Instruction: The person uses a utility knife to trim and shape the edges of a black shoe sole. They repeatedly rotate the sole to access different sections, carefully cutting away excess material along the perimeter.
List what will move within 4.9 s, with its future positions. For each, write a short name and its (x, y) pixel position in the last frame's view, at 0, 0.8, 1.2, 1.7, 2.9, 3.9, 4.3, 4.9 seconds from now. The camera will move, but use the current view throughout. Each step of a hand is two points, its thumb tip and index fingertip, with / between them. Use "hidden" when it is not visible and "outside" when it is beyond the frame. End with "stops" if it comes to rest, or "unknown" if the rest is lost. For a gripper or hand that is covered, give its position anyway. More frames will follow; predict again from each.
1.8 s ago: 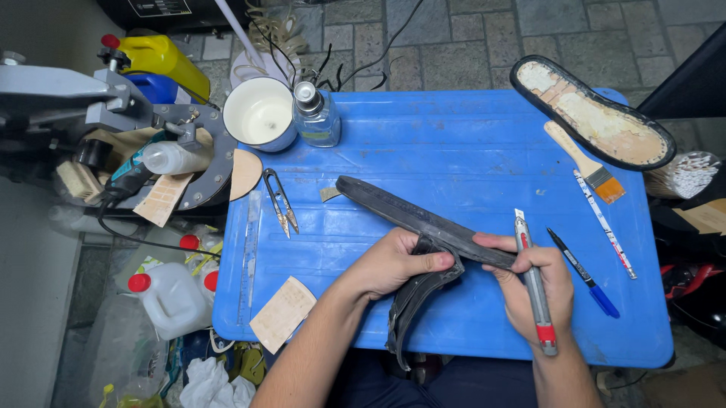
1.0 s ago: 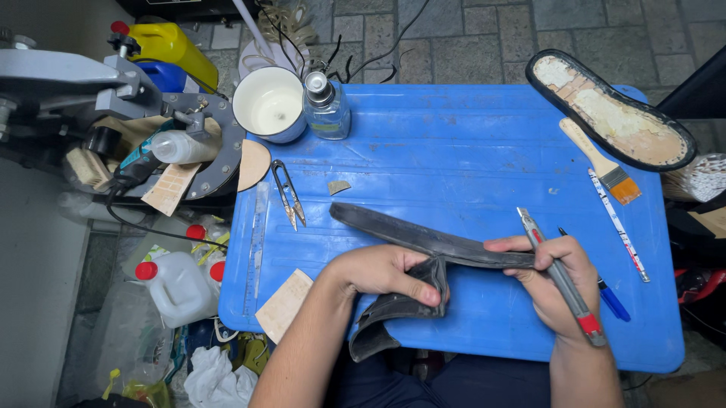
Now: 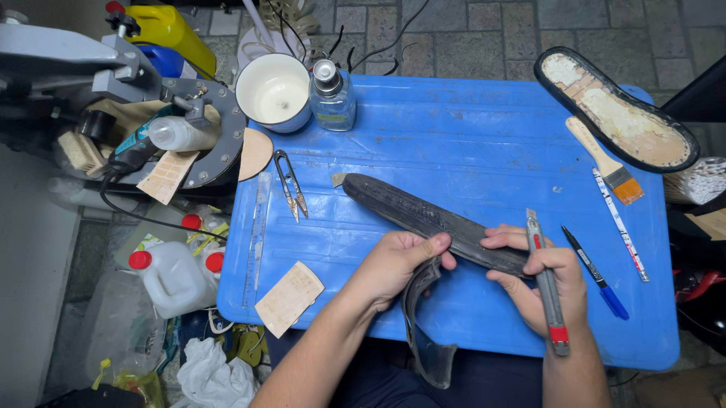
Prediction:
black shoe sole: (440, 227) (449, 249) (469, 202) (468, 185) stops
black leather strap with buckle: (416, 317) (361, 345) (379, 282) (417, 269) (454, 227) (465, 238) (570, 264) outside
grey and red utility knife: (548, 286) (577, 269) (564, 251) (490, 269) (541, 262) (577, 276) (696, 314) outside
left hand: (447, 237)/(451, 264) (408, 316)/(395, 333) (383, 195)/(395, 191) (452, 226)/(433, 171) (399, 231)/(391, 216) (402, 216)/(403, 217) (505, 254)/(504, 227) (517, 271)/(518, 256)
right hand: (489, 273)/(529, 267) (529, 245)/(554, 251) (534, 221)/(559, 226) (444, 254)/(473, 237) (495, 236)/(538, 238) (531, 243)/(576, 245) (658, 267)/(710, 285) outside

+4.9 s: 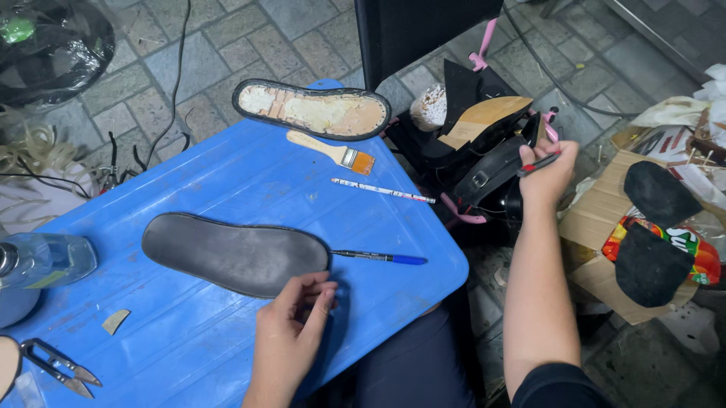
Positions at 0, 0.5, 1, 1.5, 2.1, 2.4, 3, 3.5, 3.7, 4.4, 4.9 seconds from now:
black shoe sole: (236, 255) (236, 264) (207, 343) (189, 352) (190, 378) (195, 376) (199, 387) (199, 387) (194, 389) (204, 392) (214, 375)
grey and red utility knife: (540, 163) (402, 284) (357, 242) (329, 293) (324, 317) (325, 317) (338, 317) (329, 332) (324, 329) (323, 328) (333, 312)
left hand: (328, 293)/(325, 277) (298, 293)/(256, 231) (262, 350)/(216, 307) (204, 364)/(184, 341) (218, 352)/(213, 349) (218, 344)/(218, 343) (247, 355)/(242, 343) (239, 346)/(240, 342) (241, 344)/(242, 340) (257, 318)/(257, 328) (235, 375)/(217, 344)
right hand: (524, 146)/(551, 147) (376, 296)/(388, 271) (333, 235)/(348, 229) (286, 294)/(306, 278) (281, 322)/(305, 301) (281, 318)/(308, 301) (304, 299)/(320, 289) (295, 308)/(316, 300) (292, 305)/(310, 299) (297, 297)/(314, 299) (302, 288)/(325, 286)

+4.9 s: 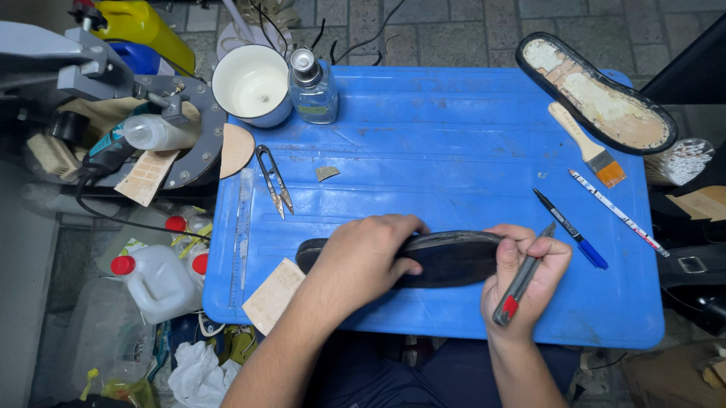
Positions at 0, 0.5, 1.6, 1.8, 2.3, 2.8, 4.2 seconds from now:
black shoe sole: (411, 257) (423, 246) (424, 250) (418, 256) (423, 229) (423, 220) (411, 188)
grey and red utility knife: (523, 278) (530, 264) (518, 246) (514, 232) (483, 253) (500, 277) (470, 259)
left hand: (426, 270)/(418, 236) (439, 253)/(419, 243) (434, 227)/(420, 235) (408, 236)/(412, 238) (419, 250)/(409, 230) (403, 253)/(402, 236) (396, 133)/(405, 93)
right hand: (507, 240)/(528, 252) (499, 237)/(533, 235) (477, 216)/(524, 224) (471, 206)/(516, 206) (436, 245)/(480, 229) (455, 273)/(491, 264) (442, 234)/(443, 210)

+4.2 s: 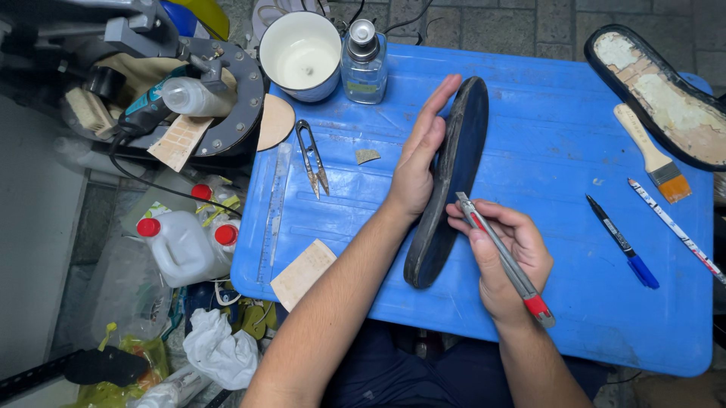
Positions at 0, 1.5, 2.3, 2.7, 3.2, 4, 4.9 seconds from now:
black shoe sole: (449, 181) (451, 217) (457, 217) (459, 219) (461, 220) (458, 213) (456, 214)
grey and red utility knife: (506, 261) (505, 277) (503, 296) (509, 304) (512, 305) (513, 288) (511, 295)
left hand: (440, 121)/(452, 80) (451, 157)/(457, 180) (470, 165)/(459, 179) (471, 165)/(461, 178) (476, 165)/(467, 174) (472, 161)/(463, 168) (469, 158)/(459, 169)
right hand: (478, 232)/(481, 207) (465, 235)/(467, 221) (467, 246)/(470, 239) (468, 250)/(471, 247) (474, 253)/(476, 248) (479, 241)/(483, 234) (472, 246)/(474, 241)

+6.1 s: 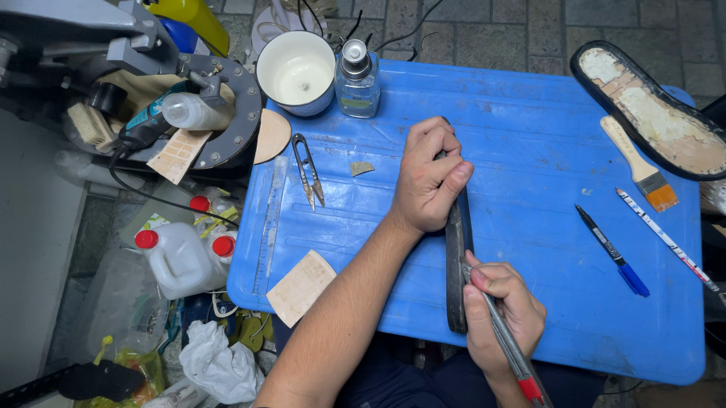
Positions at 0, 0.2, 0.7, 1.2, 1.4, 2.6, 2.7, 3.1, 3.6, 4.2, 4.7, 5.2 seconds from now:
black shoe sole: (457, 227) (459, 227) (455, 225) (456, 227) (455, 226) (456, 228) (458, 228) (458, 228) (459, 229) (471, 246) (503, 219) (506, 223)
grey and red utility knife: (506, 340) (507, 341) (525, 336) (519, 288) (514, 288) (519, 308) (519, 313) (517, 325) (516, 347) (559, 266) (574, 244) (566, 263)
left hand: (471, 170)/(457, 178) (472, 171)/(458, 179) (471, 170)/(459, 178) (470, 174)/(461, 177) (470, 174)/(461, 177) (471, 172)/(459, 177) (471, 172)/(459, 179) (473, 172)/(458, 179) (472, 171)/(457, 179) (482, 193)/(469, 207) (476, 210)/(477, 199) (467, 201)/(477, 198)
right hand: (469, 282)/(474, 283) (471, 286)/(474, 285) (489, 287)/(491, 282) (478, 246)/(482, 236) (473, 245)/(477, 237) (474, 262)/(476, 261) (474, 265)/(475, 263) (473, 274)/(476, 272) (475, 293)/(478, 294) (534, 238)/(537, 235) (551, 196)/(547, 206) (559, 213)/(559, 227)

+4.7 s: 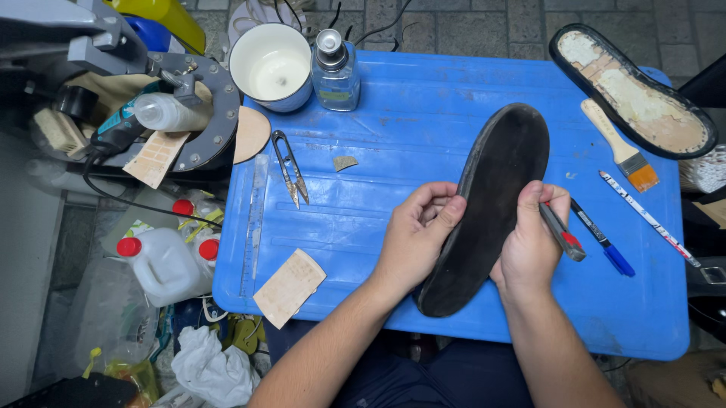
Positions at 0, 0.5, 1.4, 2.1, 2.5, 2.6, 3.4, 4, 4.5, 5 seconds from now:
black shoe sole: (490, 210) (493, 214) (500, 205) (456, 245) (434, 237) (440, 246) (452, 214) (451, 220) (462, 228) (458, 228)
grey and red utility knife: (560, 231) (554, 250) (565, 236) (535, 275) (522, 285) (516, 283) (501, 278) (494, 283) (512, 324) (540, 296)
left hand: (463, 202)/(464, 191) (453, 194)/(464, 191) (466, 234)/(476, 212) (426, 235)/(437, 206) (472, 251)/(394, 191) (471, 250)/(421, 185) (453, 270)/(438, 209) (447, 265)/(430, 210) (439, 264)/(449, 218) (457, 224)/(454, 199)
right hand: (536, 185)/(533, 196) (545, 202)/(545, 215) (552, 194)/(546, 203) (490, 254)/(527, 253) (482, 258)/(508, 259) (473, 279)/(501, 259) (459, 260)/(492, 252) (455, 260)/(488, 251) (480, 287)/(507, 290) (490, 258)/(535, 272)

